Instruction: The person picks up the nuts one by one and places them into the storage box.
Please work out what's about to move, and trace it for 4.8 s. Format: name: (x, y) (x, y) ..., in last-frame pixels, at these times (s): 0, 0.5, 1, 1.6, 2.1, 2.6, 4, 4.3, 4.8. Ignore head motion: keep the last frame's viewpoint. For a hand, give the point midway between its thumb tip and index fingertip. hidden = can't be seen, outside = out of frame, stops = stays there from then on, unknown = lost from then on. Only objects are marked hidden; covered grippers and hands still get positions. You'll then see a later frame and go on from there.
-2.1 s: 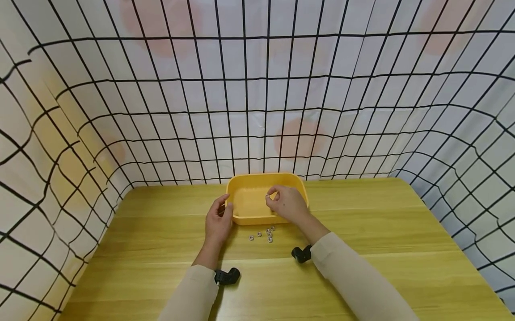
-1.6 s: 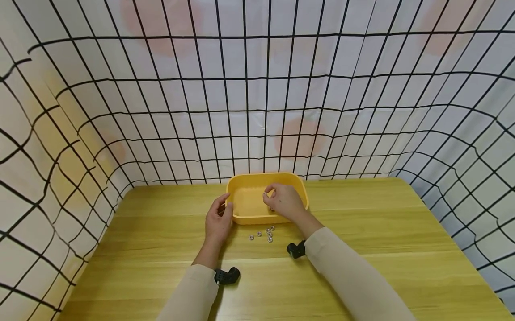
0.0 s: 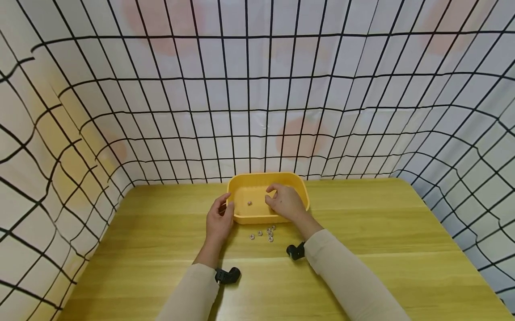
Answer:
right hand: (269, 194) (268, 191) (270, 190) (265, 206) (267, 221) (274, 227) (273, 241) stops

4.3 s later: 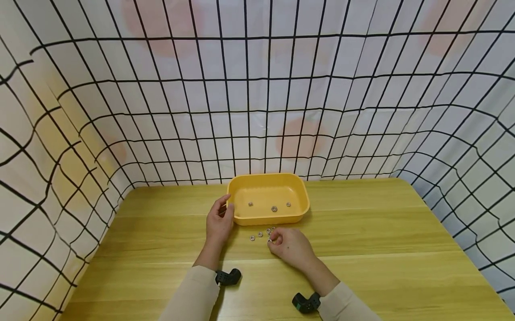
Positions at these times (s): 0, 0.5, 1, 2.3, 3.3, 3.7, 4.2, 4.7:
small silver nut: (270, 240) (269, 240) (268, 239) (270, 231) (273, 219) (273, 213) (272, 207) (269, 201)
right hand: (272, 242) (271, 243) (270, 242) (273, 234) (277, 222) (276, 216) (275, 209) (272, 204)

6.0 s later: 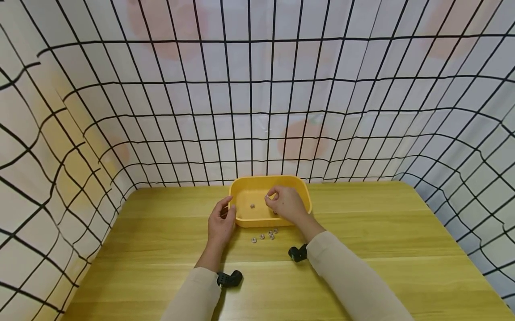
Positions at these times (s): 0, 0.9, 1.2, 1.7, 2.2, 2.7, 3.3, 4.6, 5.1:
right hand: (270, 197) (270, 203) (270, 203) (270, 204) (270, 203) (269, 197) (270, 190) (275, 218) (279, 224)

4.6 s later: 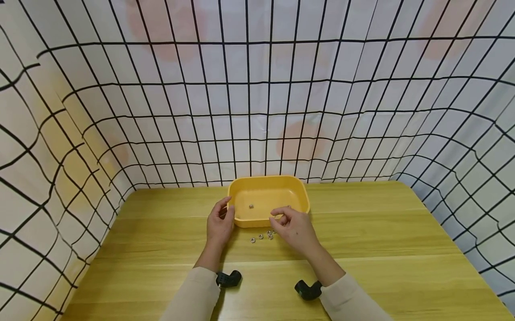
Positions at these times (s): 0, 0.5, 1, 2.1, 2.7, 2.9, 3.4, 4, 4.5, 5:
right hand: (273, 218) (278, 224) (279, 234) (273, 239) (273, 239) (273, 239) (273, 239) (273, 240) (274, 239) (276, 236)

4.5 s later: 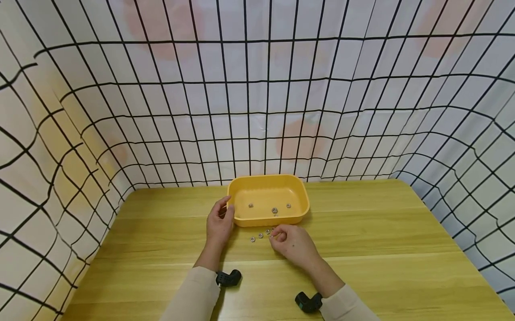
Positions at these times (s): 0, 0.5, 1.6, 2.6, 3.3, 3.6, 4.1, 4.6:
small silver nut: (271, 235) (272, 233) (274, 224) (274, 217) (274, 213) (274, 210) (273, 207) (271, 204)
right hand: (274, 238) (276, 235) (278, 227) (277, 219) (278, 215) (277, 213) (276, 209) (274, 205)

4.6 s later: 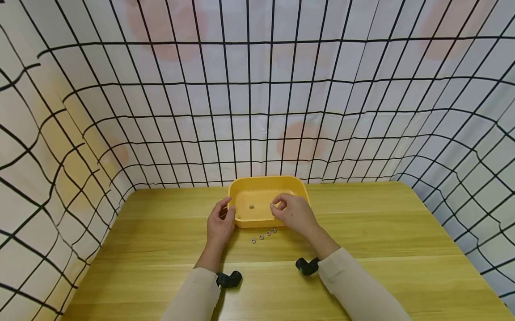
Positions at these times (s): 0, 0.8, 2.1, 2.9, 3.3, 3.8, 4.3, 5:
right hand: (275, 206) (270, 201) (271, 202) (271, 202) (272, 202) (272, 195) (275, 189) (275, 197)

